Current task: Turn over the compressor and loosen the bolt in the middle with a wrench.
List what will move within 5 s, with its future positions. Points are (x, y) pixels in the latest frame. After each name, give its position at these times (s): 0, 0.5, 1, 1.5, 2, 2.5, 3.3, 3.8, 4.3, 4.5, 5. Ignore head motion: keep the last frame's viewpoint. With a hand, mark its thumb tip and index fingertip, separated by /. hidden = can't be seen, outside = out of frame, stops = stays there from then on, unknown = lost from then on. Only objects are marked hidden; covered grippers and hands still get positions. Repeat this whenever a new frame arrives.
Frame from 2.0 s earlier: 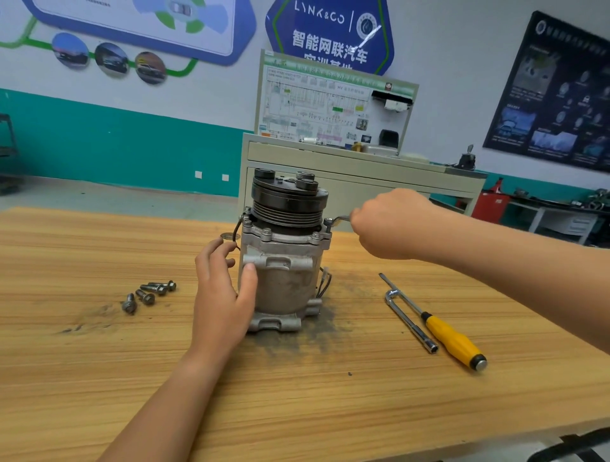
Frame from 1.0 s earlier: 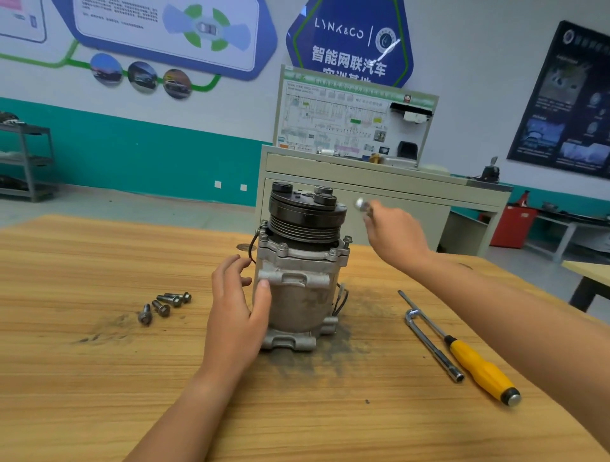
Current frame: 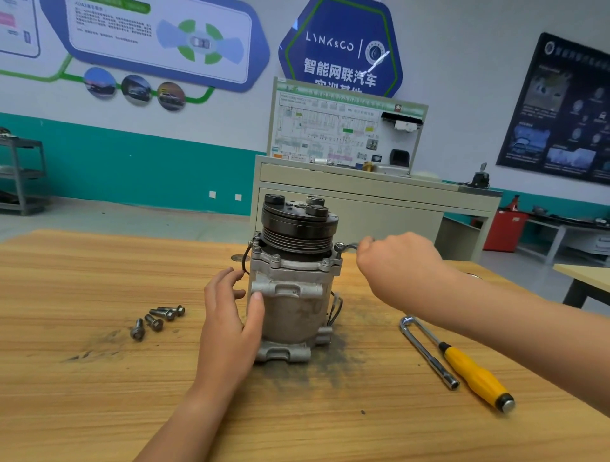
gray metal compressor with black pulley: (294, 281) (293, 281) (294, 280) (294, 280) (294, 281) (293, 279) (294, 280) (293, 281) (295, 280) (295, 281) (310, 279)
silver offset ring wrench: (400, 257) (389, 233) (384, 231) (396, 254) (402, 237) (378, 211) (390, 248) (382, 238) (366, 229) (378, 266) (351, 322)
left hand: (256, 290)/(245, 264) (255, 291)/(246, 264) (256, 292)/(247, 265) (256, 291)/(246, 264) (257, 291)/(245, 262) (266, 298)/(253, 266) (262, 295)/(250, 266) (261, 296)/(249, 265) (260, 295)/(248, 265) (258, 292)/(241, 264) (323, 273)/(327, 252)
right hand: (381, 256)/(368, 248) (379, 236)/(373, 237) (370, 226)/(372, 223) (385, 254)/(370, 249) (387, 238)/(367, 231) (368, 212)/(364, 202) (387, 248)/(367, 248) (370, 237)/(364, 232) (357, 219)/(352, 215) (374, 251)/(369, 257) (350, 294)/(345, 300)

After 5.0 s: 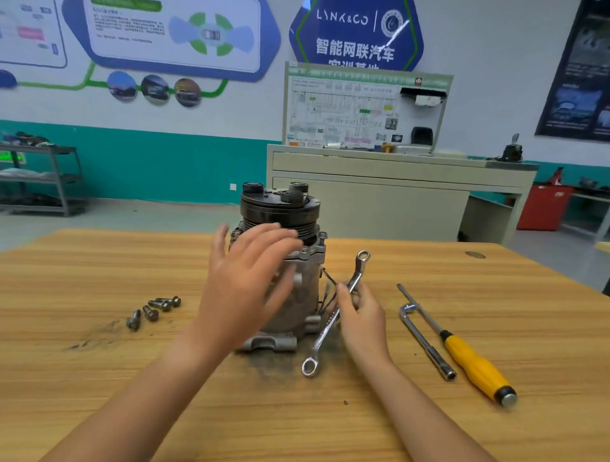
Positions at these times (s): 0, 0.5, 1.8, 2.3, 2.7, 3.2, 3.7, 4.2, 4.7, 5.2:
gray metal compressor with black pulley: (280, 269) (282, 269) (271, 267) (270, 267) (266, 266) (265, 266) (258, 265) (259, 265) (255, 265) (274, 266)
silver offset ring wrench: (337, 311) (329, 322) (331, 332) (331, 336) (334, 330) (345, 303) (333, 282) (340, 277) (347, 299) (346, 310)
short dark flange bolt: (323, 236) hidden (125, 322) (123, 323) stops
left hand: (293, 261)/(299, 240) (326, 223)/(333, 228) (127, 323)/(128, 305) (197, 263)/(193, 242) (265, 270)/(237, 233) (254, 282)/(240, 266) (235, 262)/(239, 290) (248, 266)/(250, 287) (216, 239)/(223, 278) (217, 226)/(235, 232)
right hand: (338, 281)/(331, 288) (333, 288)/(325, 293) (327, 301)/(319, 308) (326, 302)/(318, 313) (333, 296)/(320, 303) (330, 264)/(319, 272) (303, 253)/(302, 254) (311, 250)/(309, 250) (317, 265)/(323, 265) (315, 282)/(317, 278)

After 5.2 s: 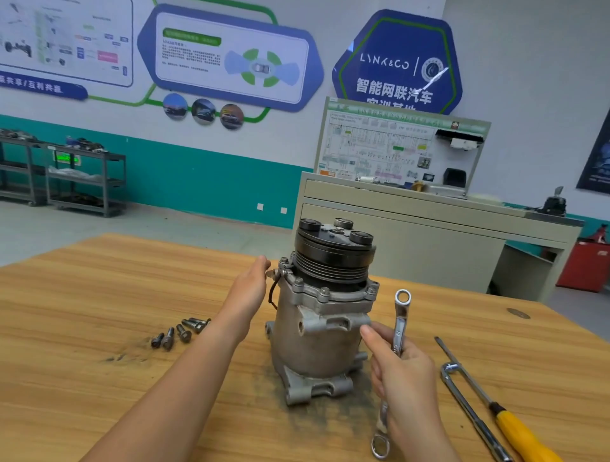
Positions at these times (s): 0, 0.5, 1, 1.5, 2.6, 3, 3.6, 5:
silver offset ring wrench: (393, 367) (396, 368) (396, 372) (414, 373) (434, 353) (456, 321) (445, 306) (463, 299)
left hand: (263, 255)/(276, 261) (258, 270)/(273, 269) (274, 286)/(259, 261) (280, 296)/(259, 263) (329, 336)/(300, 274) (327, 334)/(289, 268) (311, 313)/(266, 267) (267, 296)/(271, 293)
right hand: (360, 329)/(362, 325) (364, 331)/(366, 326) (385, 328)/(368, 329) (424, 342)/(412, 344) (415, 341)/(399, 298) (444, 310)/(404, 268) (428, 309)/(406, 273) (431, 287)/(415, 273)

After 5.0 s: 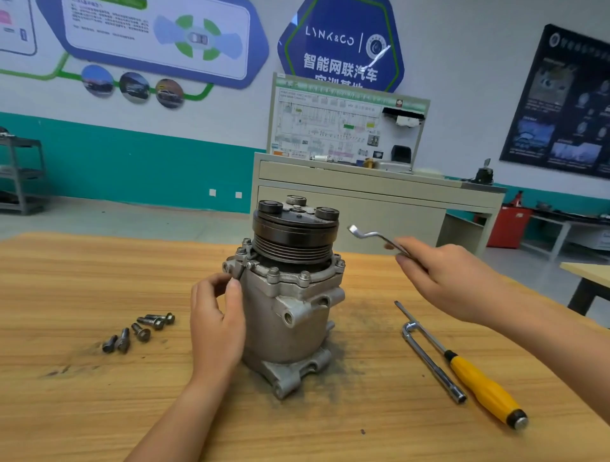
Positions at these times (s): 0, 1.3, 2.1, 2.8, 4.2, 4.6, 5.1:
silver offset ring wrench: (421, 262) (415, 264) (425, 270) (415, 259) (406, 270) (405, 259) (351, 228)
left hand: (231, 281)/(235, 278) (221, 278)/(228, 261) stops
right hand: (393, 254)/(377, 242) (406, 261)/(398, 263) (398, 259)/(392, 262) (386, 264)/(392, 266) (396, 275)/(386, 270) (391, 263)/(396, 270) (351, 233)/(339, 224)

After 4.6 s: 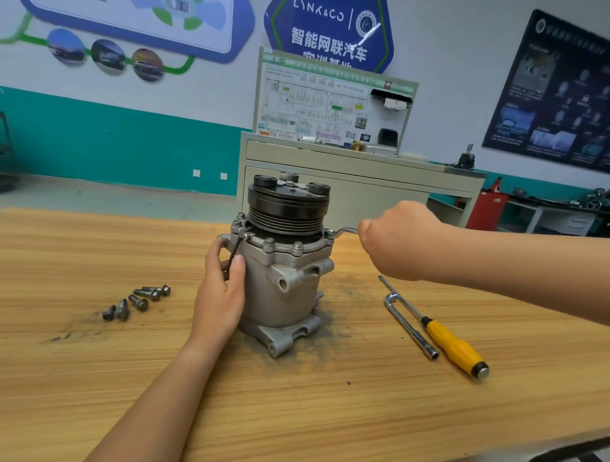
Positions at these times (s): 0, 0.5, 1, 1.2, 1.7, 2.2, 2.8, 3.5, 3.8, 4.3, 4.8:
silver offset ring wrench: (389, 231) (339, 204) (393, 241) (394, 250) (388, 236) (384, 229) (386, 211) (375, 247) (378, 255) (378, 236) (376, 211)
left hand: (235, 253)/(224, 230) (234, 254)/(223, 232) (234, 254)/(225, 233) (235, 253)/(226, 232) (250, 252)/(225, 230) (291, 304)/(224, 227) (297, 301)/(228, 229) stops
right hand: (377, 235)/(381, 241) (339, 209)/(328, 201) (371, 230)/(368, 232) (372, 244)/(364, 242) (369, 236)/(367, 239) (374, 229)/(374, 233) (368, 201)/(364, 193) (361, 246)/(336, 236) (366, 253)/(337, 231) (378, 238)/(347, 220) (359, 210)/(350, 191)

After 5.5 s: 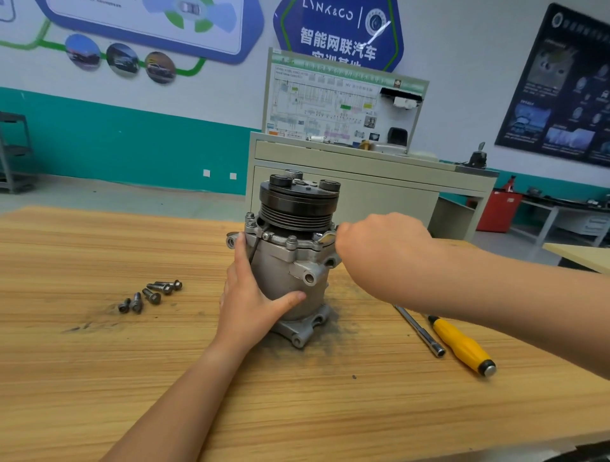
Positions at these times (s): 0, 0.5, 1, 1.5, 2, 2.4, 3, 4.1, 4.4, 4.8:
silver offset ring wrench: (381, 239) (383, 236) (361, 215) (383, 253) (378, 235) (345, 218) (399, 255) (374, 247) (383, 246) (387, 239)
right hand: (361, 245)/(345, 238) (365, 237)/(351, 214) (362, 218)/(347, 206) (377, 247)/(355, 236) (378, 232)/(367, 236) (350, 216)/(336, 206) (394, 252)/(358, 226) (348, 254)/(337, 247) (363, 249)/(345, 234) (382, 236)/(335, 208)

